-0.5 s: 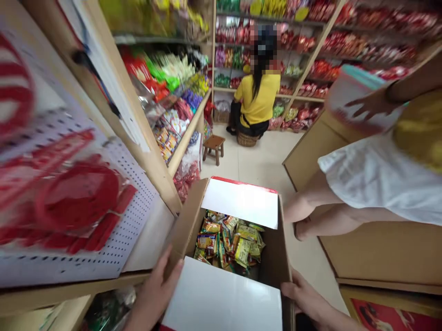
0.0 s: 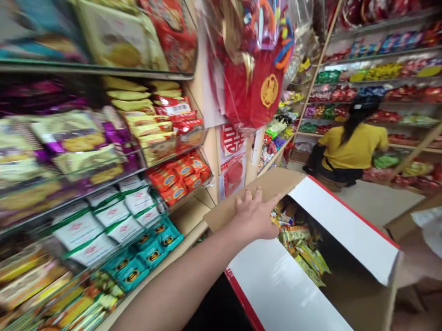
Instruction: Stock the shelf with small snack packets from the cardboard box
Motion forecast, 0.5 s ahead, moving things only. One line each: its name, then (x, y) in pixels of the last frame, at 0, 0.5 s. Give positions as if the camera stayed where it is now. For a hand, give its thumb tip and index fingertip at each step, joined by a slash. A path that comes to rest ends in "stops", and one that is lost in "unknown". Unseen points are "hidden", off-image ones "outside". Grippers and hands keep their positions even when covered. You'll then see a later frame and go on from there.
cardboard box of snacks: (300, 257) (270, 330)
left hand: (277, 229)/(280, 197) (195, 312)/(196, 285)

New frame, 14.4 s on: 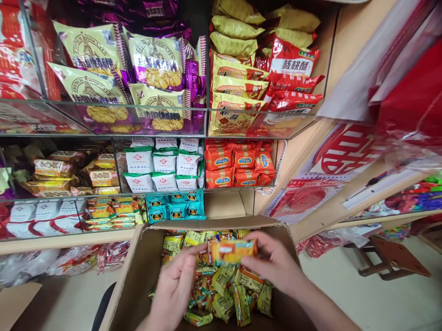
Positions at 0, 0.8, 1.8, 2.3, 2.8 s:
cardboard box of snacks: (211, 280) (205, 275) (197, 271) (212, 287) (212, 287)
left hand: (196, 254)/(204, 247) (148, 254)/(141, 233) (143, 258)/(136, 235) (185, 241)/(182, 239) (226, 290)/(212, 267)

